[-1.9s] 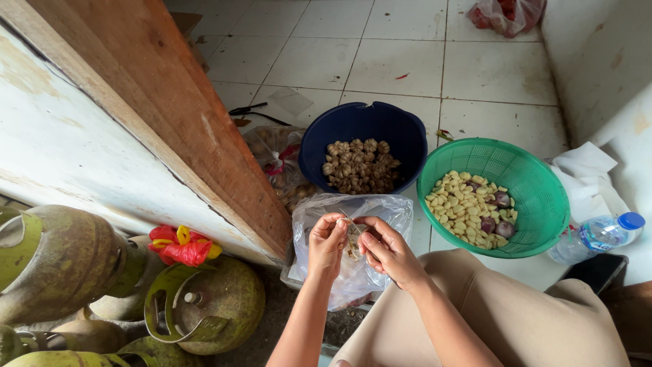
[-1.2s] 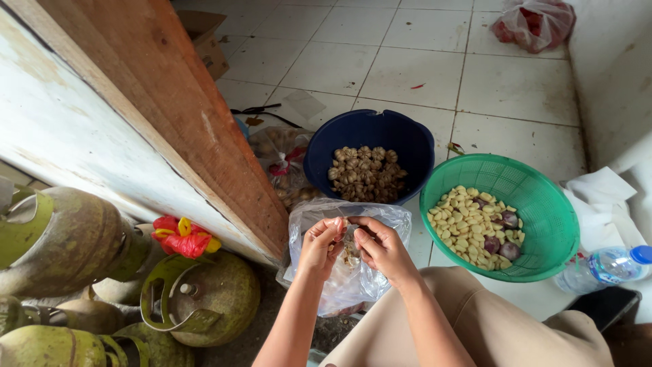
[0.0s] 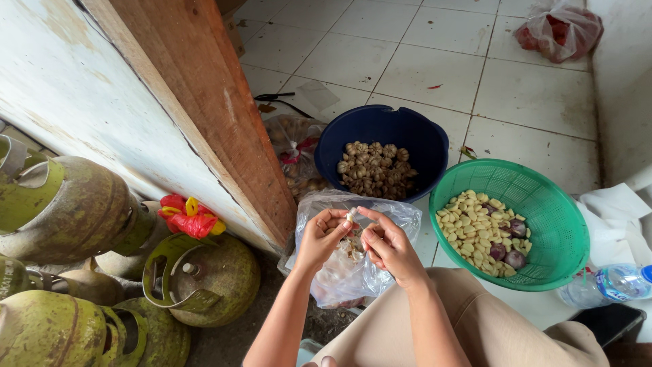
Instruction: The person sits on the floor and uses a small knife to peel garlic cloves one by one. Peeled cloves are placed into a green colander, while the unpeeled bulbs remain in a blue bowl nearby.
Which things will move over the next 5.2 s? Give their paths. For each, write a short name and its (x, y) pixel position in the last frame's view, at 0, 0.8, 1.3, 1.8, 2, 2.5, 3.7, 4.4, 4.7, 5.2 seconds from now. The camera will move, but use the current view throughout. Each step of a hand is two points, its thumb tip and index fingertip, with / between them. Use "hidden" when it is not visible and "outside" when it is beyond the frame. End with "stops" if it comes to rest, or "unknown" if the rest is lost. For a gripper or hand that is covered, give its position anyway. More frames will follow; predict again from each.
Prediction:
small knife: (375, 236) (368, 223) (359, 226) (367, 231) (367, 231) (367, 230) (371, 228) (365, 230) (384, 222) (394, 214)
garlic clove: (349, 216) (350, 222) (346, 219) (350, 218) (352, 218) (354, 221) (332, 217) (335, 223) (342, 228) (366, 231)
left hand: (349, 222)/(350, 214) (343, 219)/(352, 220) (339, 212)/(344, 221) (344, 215)/(350, 214) (349, 220)/(351, 213) (353, 226)/(354, 218) (330, 217)/(338, 220) (333, 219)/(340, 223) (337, 224)/(340, 228) (357, 231)/(366, 229)
right hand: (366, 233)/(359, 213) (368, 231)/(360, 214) (362, 232)/(351, 224) (369, 227)/(357, 220) (370, 227)/(359, 219) (371, 226)/(360, 217) (362, 227)/(363, 229) (358, 231)/(358, 223) (365, 232)/(365, 231) (377, 222)/(375, 225)

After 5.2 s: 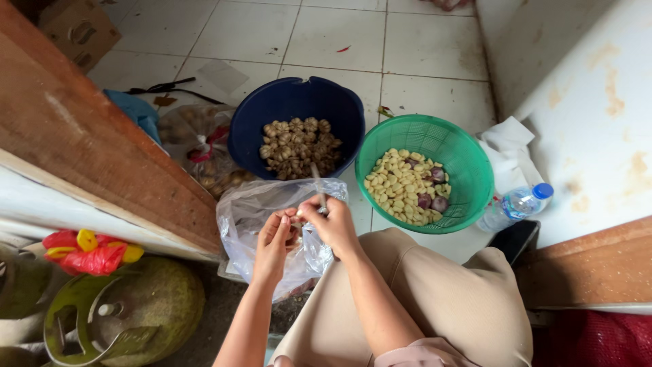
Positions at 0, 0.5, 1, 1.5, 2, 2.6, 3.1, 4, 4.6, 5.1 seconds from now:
small knife: (320, 194) (344, 189) (321, 198) (316, 203) (280, 216) (283, 211) (302, 225) (314, 205) (285, 215) (287, 216)
garlic clove: hidden (287, 217) (294, 214) (298, 212) (275, 211) (282, 212) (286, 212) (272, 220) (274, 209) (273, 210)
left hand: (287, 219)/(297, 215) (297, 221)/(287, 198) (292, 215)/(293, 206) (287, 214)/(289, 214) (274, 212)/(268, 203) (280, 213)/(274, 208) (286, 214)/(279, 204) (271, 224)/(275, 208) (271, 214)/(273, 205) (267, 211)/(273, 202)
right hand: (304, 206)/(304, 208) (323, 196)/(325, 187) (306, 207)/(304, 207) (301, 208)/(298, 204) (284, 223)/(281, 195) (287, 217)/(285, 211) (295, 211)/(296, 218) (306, 204)/(302, 201) (285, 219)/(276, 210) (289, 217)/(279, 208)

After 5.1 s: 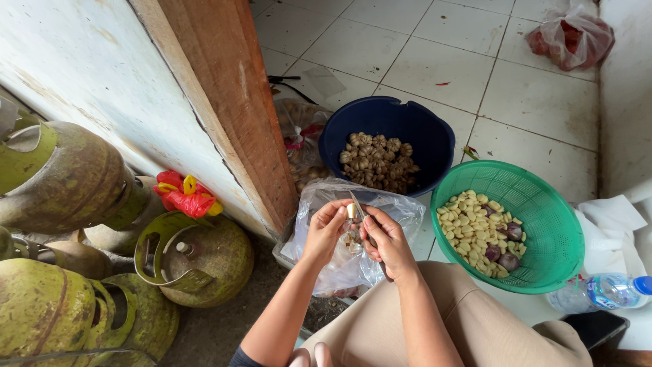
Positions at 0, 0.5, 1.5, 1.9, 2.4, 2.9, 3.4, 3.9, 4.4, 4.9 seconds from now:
small knife: (364, 219) (364, 217) (377, 223) (489, 224) (431, 203) (439, 200) (425, 195) (415, 203) (391, 229) (371, 223)
garlic clove: (350, 210) (350, 211) (356, 218) (470, 200) hidden hidden hidden hidden hidden hidden
unpeeled garlic bulb: hidden hidden hidden hidden hidden hidden hidden (371, 150) (325, 231) (341, 220)
left hand: (345, 209)/(353, 202) (351, 213)/(353, 204) (355, 212)/(356, 226) (403, 191)/(405, 186) (365, 187)/(365, 181) (367, 165)/(372, 157) (371, 157)/(366, 160) (363, 140)/(371, 132) (332, 226)/(330, 219) (338, 217)/(344, 212)
right hand: (367, 220)/(358, 210) (367, 220)/(359, 208) (359, 223)/(360, 214) (467, 208)/(483, 196) (420, 203)/(425, 193) (422, 198)/(426, 192) (410, 193)/(413, 189) (397, 203)/(397, 203) (378, 226)/(383, 217) (349, 228)/(351, 227)

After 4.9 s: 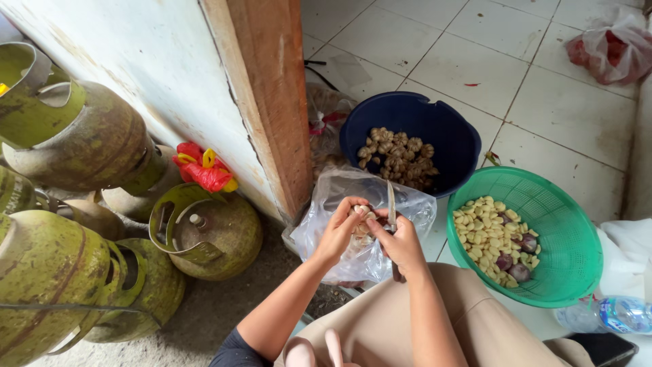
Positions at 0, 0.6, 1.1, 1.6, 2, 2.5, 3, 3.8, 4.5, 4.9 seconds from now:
small knife: (392, 219) (380, 213) (403, 216) (394, 212) (407, 211) (403, 215) (371, 213) (375, 207) (389, 214) (404, 210)
unpeeled garlic bulb: (363, 213) (364, 216) (361, 216) (355, 218) (354, 221) (367, 236) (353, 227) (356, 215) (351, 216) (349, 216)
garlic clove: hidden hidden (378, 208) (373, 211) (391, 205) (376, 211) (361, 206) (370, 210) (375, 209) (360, 210)
left hand: (360, 209)/(366, 205) (362, 201)/(365, 212) (364, 199)/(365, 203) (374, 211)/(373, 210) (365, 213)/(369, 213) (370, 213)/(375, 214) (356, 204)/(359, 207) (369, 210)/(368, 214) (372, 209)/(375, 209) (361, 216)/(365, 204)
right hand: (370, 222)/(371, 221) (365, 217)/(370, 226) (384, 208)/(380, 200) (377, 212)/(378, 207) (391, 207)/(387, 202) (381, 213)/(380, 203) (372, 221)/(368, 199) (378, 214)/(374, 215) (387, 213)/(383, 215) (399, 209)/(392, 205)

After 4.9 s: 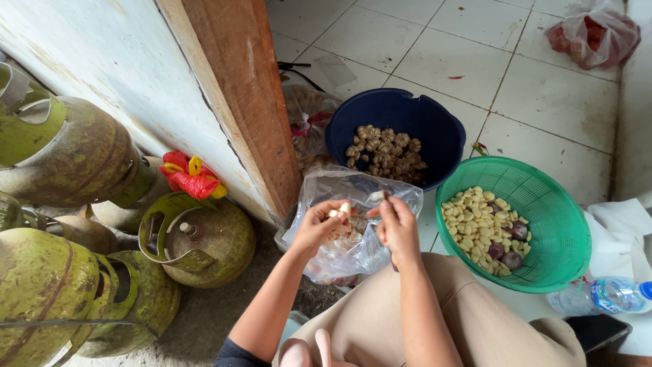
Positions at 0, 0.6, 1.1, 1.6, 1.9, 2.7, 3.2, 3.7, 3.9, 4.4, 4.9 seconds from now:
small knife: (387, 206) (347, 208) (353, 208) (363, 212) (360, 210) (365, 215) (375, 213) (390, 215) (380, 215) (479, 223) (401, 213)
unpeeled garlic bulb: (334, 215) (326, 214) (328, 215) (333, 213) (335, 212) (332, 209) (329, 219) (345, 227) (352, 230) (370, 239) hidden
garlic clove: (345, 209) (341, 204) (346, 204) (351, 202) (353, 202) (347, 204) (328, 196) (336, 205) (352, 210) (472, 194) hidden
left hand: (346, 215)/(350, 202) (342, 210)/(342, 199) (348, 208)/(346, 197) (353, 206)/(351, 195) (355, 205)/(350, 195) (348, 206)/(348, 202) (323, 194)/(337, 197) (337, 202)/(353, 219) (350, 205)/(362, 221) (373, 214)/(381, 210) (372, 211)/(374, 201)
right hand: (382, 205)/(376, 201) (351, 215)/(348, 198) (355, 215)/(348, 204) (360, 213)/(353, 200) (363, 212)/(355, 200) (366, 212)/(358, 211) (374, 206)/(365, 204) (367, 213)/(367, 214) (359, 217)/(361, 213) (465, 200)/(480, 200) (394, 208)/(387, 192)

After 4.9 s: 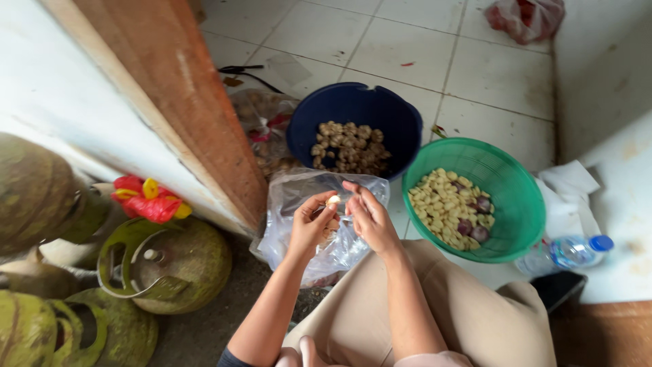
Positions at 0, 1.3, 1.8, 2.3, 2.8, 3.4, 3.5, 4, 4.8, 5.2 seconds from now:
small knife: (362, 204) (316, 200) (327, 203) (352, 193) (328, 204) (327, 204) (326, 204) (327, 206) (329, 211) (344, 204)
garlic clove: (333, 201) (316, 204) (321, 203) (320, 205) (311, 198) (318, 202) (318, 203) (318, 204) (311, 203) (303, 199)
left hand: (334, 205)/(335, 194) (315, 205)/(316, 208) (316, 200)/(324, 199) (317, 210)/(323, 203) (312, 204)/(311, 196) (319, 204)/(317, 200) (319, 204)/(317, 201) (312, 200)/(314, 196) (314, 206)/(314, 198) (305, 201)/(307, 192)
right hand: (353, 199)/(345, 185) (320, 208)/(319, 210) (327, 208)/(328, 214) (353, 191)/(347, 189) (330, 209)/(327, 202) (327, 210)/(321, 206) (327, 210)/(321, 206) (330, 211)/(321, 202) (331, 211)/(322, 204) (343, 202)/(334, 198)

